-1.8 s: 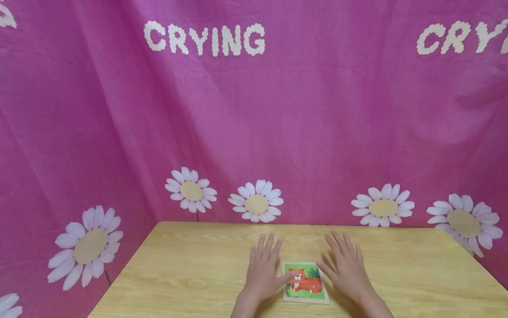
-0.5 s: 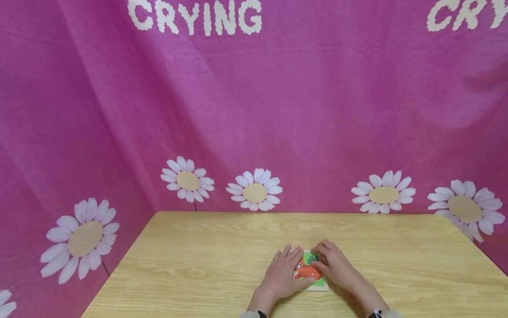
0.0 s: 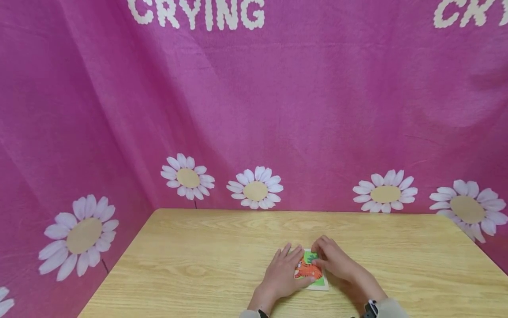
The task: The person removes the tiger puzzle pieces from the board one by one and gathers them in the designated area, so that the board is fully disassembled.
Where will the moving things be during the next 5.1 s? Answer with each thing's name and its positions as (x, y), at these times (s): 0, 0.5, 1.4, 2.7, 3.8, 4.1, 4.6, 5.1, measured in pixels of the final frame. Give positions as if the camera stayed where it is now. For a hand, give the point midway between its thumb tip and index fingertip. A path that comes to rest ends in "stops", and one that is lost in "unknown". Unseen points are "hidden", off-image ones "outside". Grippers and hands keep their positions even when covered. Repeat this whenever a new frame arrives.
green leaf corner puzzle piece: (311, 257) (312, 257) (312, 256) (313, 256) (325, 256) (330, 257) (334, 256) (335, 256)
right hand: (312, 252) (312, 251) (313, 250) (315, 246) (325, 245) (330, 246) stops

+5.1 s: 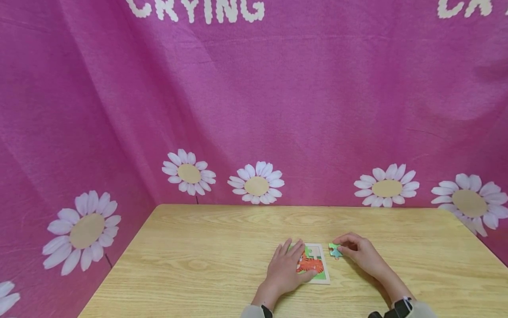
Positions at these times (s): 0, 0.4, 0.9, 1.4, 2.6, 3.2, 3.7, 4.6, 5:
right hand: (334, 241) (333, 241) (334, 242) (334, 242) (322, 248) (315, 255) (315, 255) (317, 253) (317, 251)

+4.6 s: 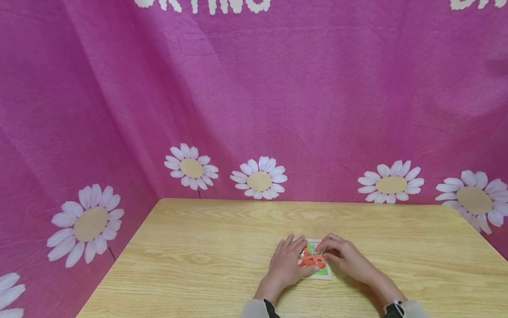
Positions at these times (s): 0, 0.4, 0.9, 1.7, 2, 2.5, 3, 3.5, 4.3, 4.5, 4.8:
orange striped tiger back puzzle piece: (317, 258) (318, 257) (321, 254) (333, 253) (339, 252) (346, 251) (352, 250) (357, 249) stops
right hand: (320, 249) (319, 247) (323, 244) (334, 243) (341, 243) (347, 241) (352, 240) stops

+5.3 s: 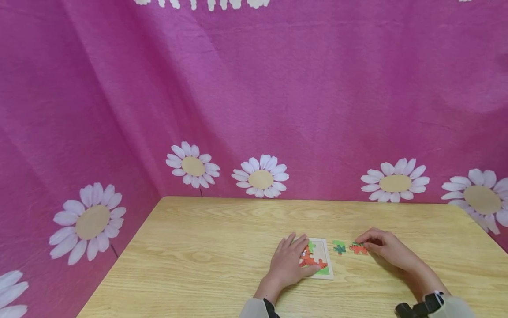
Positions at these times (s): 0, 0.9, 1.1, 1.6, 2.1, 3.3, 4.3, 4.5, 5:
orange and green corner puzzle piece: (323, 269) (323, 269) (323, 269) (323, 269) (320, 266) (323, 266) (332, 261) (337, 260) (346, 258)
right hand: (358, 238) (341, 242) (333, 247) (321, 259) (320, 260) (324, 256) (333, 249) (336, 248) (347, 245)

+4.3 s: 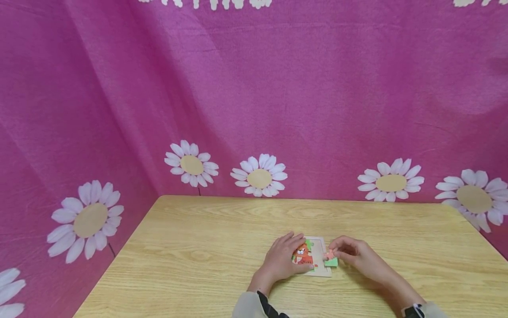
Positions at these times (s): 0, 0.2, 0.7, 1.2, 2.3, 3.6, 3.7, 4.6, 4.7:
orange and green corner puzzle piece: (330, 259) (334, 258) (344, 256) (353, 252) (373, 249) stops
right hand: (331, 247) (334, 246) (344, 243) (353, 241) (370, 236) stops

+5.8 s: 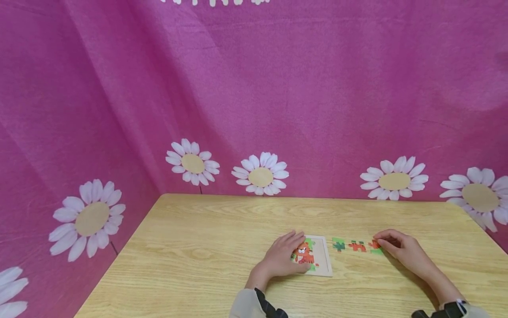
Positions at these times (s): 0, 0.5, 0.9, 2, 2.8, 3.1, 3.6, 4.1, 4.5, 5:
green tiger ear puzzle piece: (307, 244) (307, 244) (307, 244) (303, 242) (303, 242) (303, 242) (305, 242) (315, 245) (323, 247) (332, 252)
right hand: (372, 234) (347, 237) (325, 237) (308, 237) (309, 235) (309, 235) (312, 234) (321, 236) (329, 239) (337, 244)

